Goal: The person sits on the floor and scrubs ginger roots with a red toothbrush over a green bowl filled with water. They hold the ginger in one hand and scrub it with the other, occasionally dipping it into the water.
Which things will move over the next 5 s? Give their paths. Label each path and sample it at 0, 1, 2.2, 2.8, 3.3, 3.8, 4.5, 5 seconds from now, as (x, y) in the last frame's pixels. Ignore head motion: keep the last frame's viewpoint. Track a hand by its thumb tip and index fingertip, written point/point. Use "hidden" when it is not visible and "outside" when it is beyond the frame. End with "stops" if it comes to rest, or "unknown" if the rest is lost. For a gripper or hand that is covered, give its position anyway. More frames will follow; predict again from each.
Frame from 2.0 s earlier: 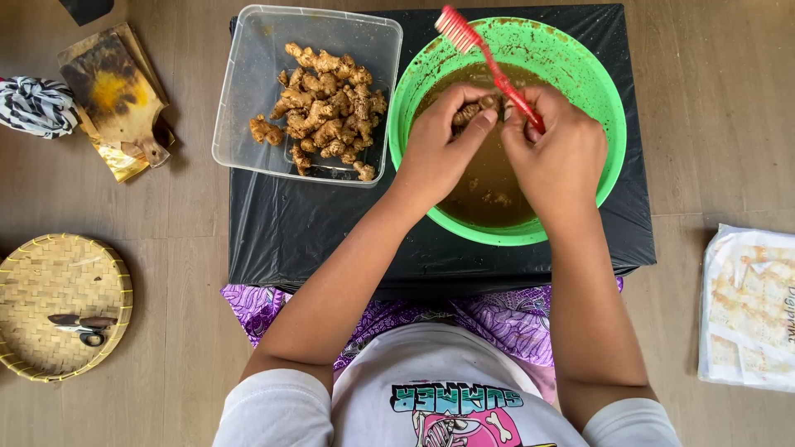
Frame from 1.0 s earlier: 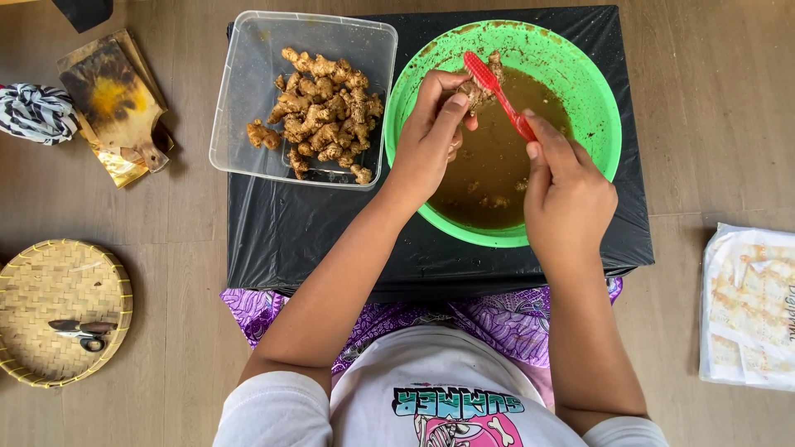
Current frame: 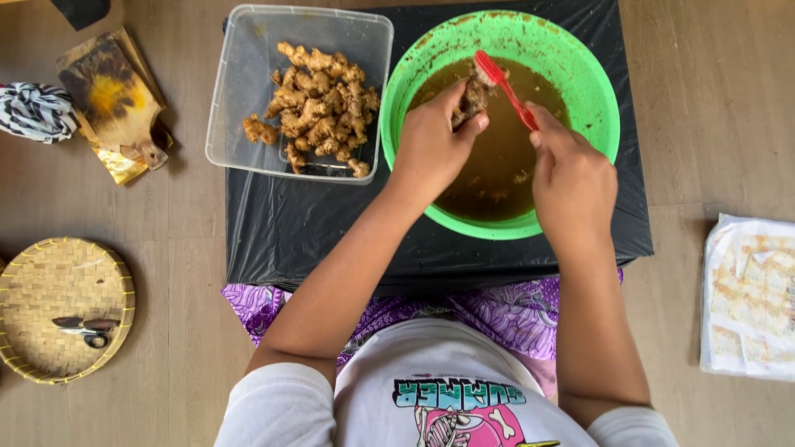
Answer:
red toothbrush: (514, 101) (510, 101) (534, 94) (522, 98) (539, 101) (563, 112) (520, 132) (514, 125)
long knobby ginger root: (473, 96) (478, 92) (483, 90) (478, 90) (489, 90) (500, 89) (477, 93) (470, 97)
left hand: (480, 123)/(472, 89) (476, 123)/(474, 80) (477, 121)/(476, 82) (479, 105)/(477, 87) (464, 157)/(469, 134) (496, 123)/(477, 108) (491, 108)/(484, 89) (480, 112)/(470, 77)
right hand: (544, 146)/(536, 107) (535, 148)/(534, 108) (565, 154)/(555, 113) (556, 156)/(548, 99) (561, 141)/(557, 102) (588, 164)/(585, 121) (554, 182)/(544, 135) (549, 180)/(536, 126)

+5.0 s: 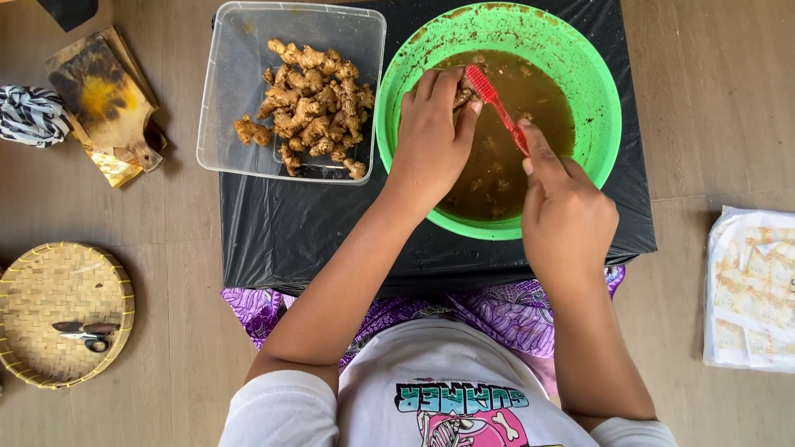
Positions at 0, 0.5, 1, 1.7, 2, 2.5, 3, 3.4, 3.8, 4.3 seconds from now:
red toothbrush: (508, 122) (520, 97) (537, 96) (514, 106) (514, 101) (503, 120) (504, 103) (540, 93) (549, 97) (516, 93)
long knobby ginger root: (463, 93) (478, 95) (484, 90) (471, 102) (462, 105) (457, 110) (450, 105) (470, 86) (475, 105) (468, 73)
left hand: (473, 109)/(463, 73) (469, 121)/(472, 84) (476, 120)/(478, 76) (467, 101)/(494, 107) (458, 92)/(486, 102) (446, 81)/(483, 72) (438, 80)/(467, 61) (472, 101)/(460, 78) (459, 117)/(461, 92) (465, 95)/(448, 74)
right hand: (545, 178)/(531, 123) (550, 149)/(543, 98) (566, 147)/(554, 97) (547, 168)/(538, 112) (547, 163)/(536, 123) (545, 168)/(528, 115) (546, 159)/(528, 103) (562, 142)/(559, 100) (570, 148)/(568, 103) (542, 157)/(536, 99)

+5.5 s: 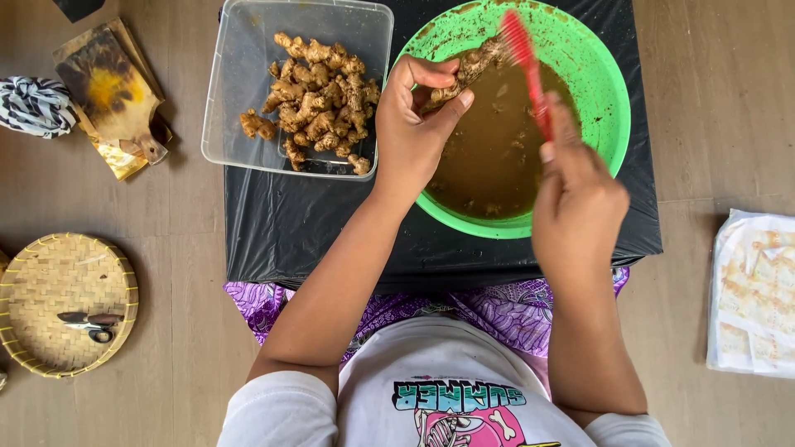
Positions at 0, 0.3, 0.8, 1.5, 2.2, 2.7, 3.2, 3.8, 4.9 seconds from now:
red toothbrush: (535, 87) (542, 78) (547, 83) (536, 115) (520, 148) (527, 130) (545, 104) (533, 84) (532, 72)
long knobby ginger root: (470, 68) (477, 69) (480, 68) (487, 100) (463, 48) (475, 62) (486, 75) (490, 58) (480, 65)
left hand: (467, 100)/(444, 92) (466, 103)/(443, 101) (466, 103)/(441, 93) (473, 105)/(474, 79) (458, 81)/(447, 60) (440, 134)/(454, 103) (465, 96)/(468, 60) (460, 79)/(467, 58) (453, 80)/(463, 59)
right hand: (557, 159)/(555, 97) (561, 138)/(558, 85) (570, 142)/(564, 93) (569, 165)/(559, 119) (550, 166)/(539, 147) (563, 150)/(553, 140) (573, 150)/(571, 115) (564, 128)/(560, 93) (562, 115)/(561, 82)

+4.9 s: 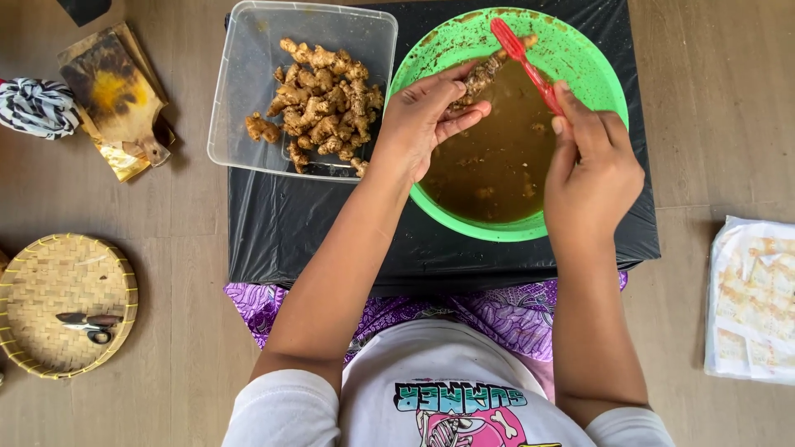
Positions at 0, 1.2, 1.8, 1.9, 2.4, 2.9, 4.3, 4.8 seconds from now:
red toothbrush: (537, 79) (515, 95) (515, 94) (542, 72) (540, 74) (526, 93) (544, 64) (533, 67)
long knobby ginger root: (486, 72) (479, 62) (474, 63) (478, 71) (487, 74) (480, 67) (467, 59) (466, 67)
left hand: (459, 86)/(469, 66) (443, 57)/(462, 54) (436, 60)/(461, 63) (446, 63)/(467, 63) (462, 78)/(474, 78) (450, 68)/(468, 86) (427, 59)/(441, 82) (429, 67)/(440, 53)
right hand: (565, 121)/(565, 89) (541, 136)/(536, 101) (547, 130)/(535, 98) (576, 120)/(565, 80) (571, 121)/(562, 84) (556, 143)/(549, 103) (568, 108)/(568, 72) (558, 109)/(558, 73)

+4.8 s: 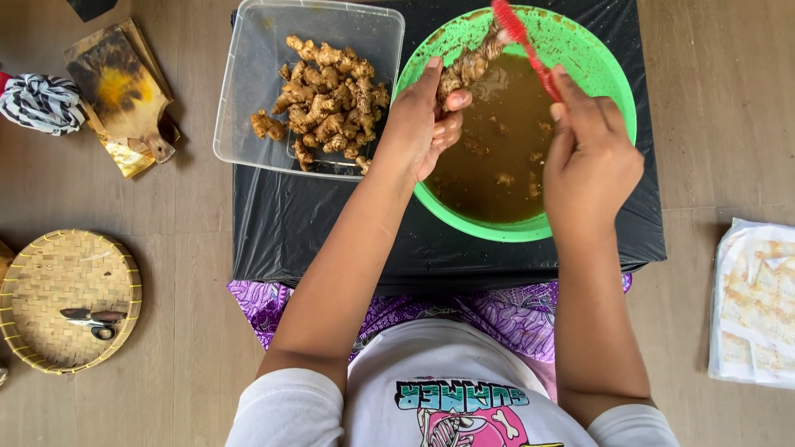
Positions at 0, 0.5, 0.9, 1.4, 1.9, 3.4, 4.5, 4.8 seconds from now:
red toothbrush: (538, 66) (562, 67) (563, 83) (554, 68) (556, 68) (509, 86) (490, 102) (521, 101)
long knobby ginger root: (470, 66) (472, 64) (469, 60) (476, 69) (472, 66) (457, 57) (468, 64) (451, 65)
left hand: (433, 66)/(444, 52) (425, 57)/(441, 77) (447, 57)/(449, 81) (451, 66)/(455, 85) (445, 62)/(446, 85) (431, 59)/(453, 40) (439, 64)/(478, 72) (420, 50)/(462, 86)
right hand: (563, 108)/(564, 72) (587, 105)/(585, 72) (593, 113)/(592, 88) (583, 97)/(577, 70) (583, 95)/(580, 70) (545, 121)/(537, 91) (535, 131)/(522, 101) (560, 131)/(551, 101)

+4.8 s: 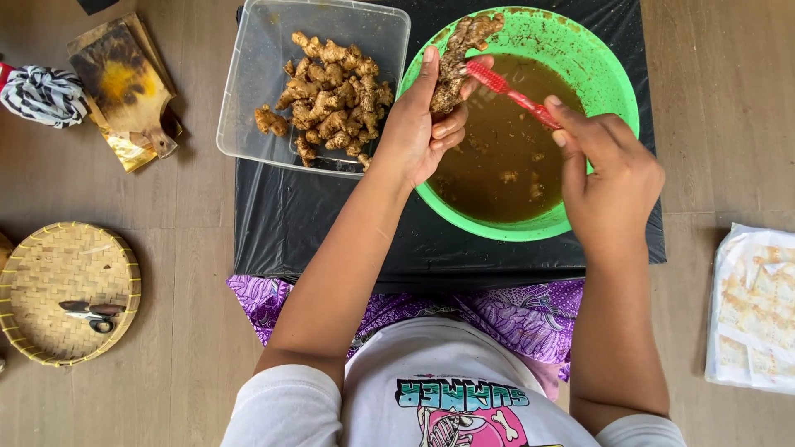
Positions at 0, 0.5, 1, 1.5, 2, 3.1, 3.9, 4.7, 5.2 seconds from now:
red toothbrush: (525, 102) (525, 78) (561, 84) (547, 93) (570, 88) (497, 138) (516, 106) (528, 70) (509, 104)
long knobby ginger root: (456, 65) (461, 71) (476, 115) (483, 101) (492, 82) (459, 86) (462, 98) (471, 97) (457, 91)
left hand: (425, 49)/(467, 86) (436, 54)/(472, 94) (457, 138)/(447, 113) (462, 144)/(473, 112) (489, 95)/(497, 72) (441, 67)/(489, 59) (450, 98)/(474, 70) (451, 98)/(480, 72) (438, 93)/(462, 68)
right hand: (564, 133)/(555, 102) (555, 120)/(554, 86) (579, 126)/(580, 94) (565, 130)/(569, 98) (581, 128)/(586, 98) (527, 165)/(518, 138) (560, 126)/(549, 102) (558, 107)/(553, 77) (542, 129)/(537, 101)

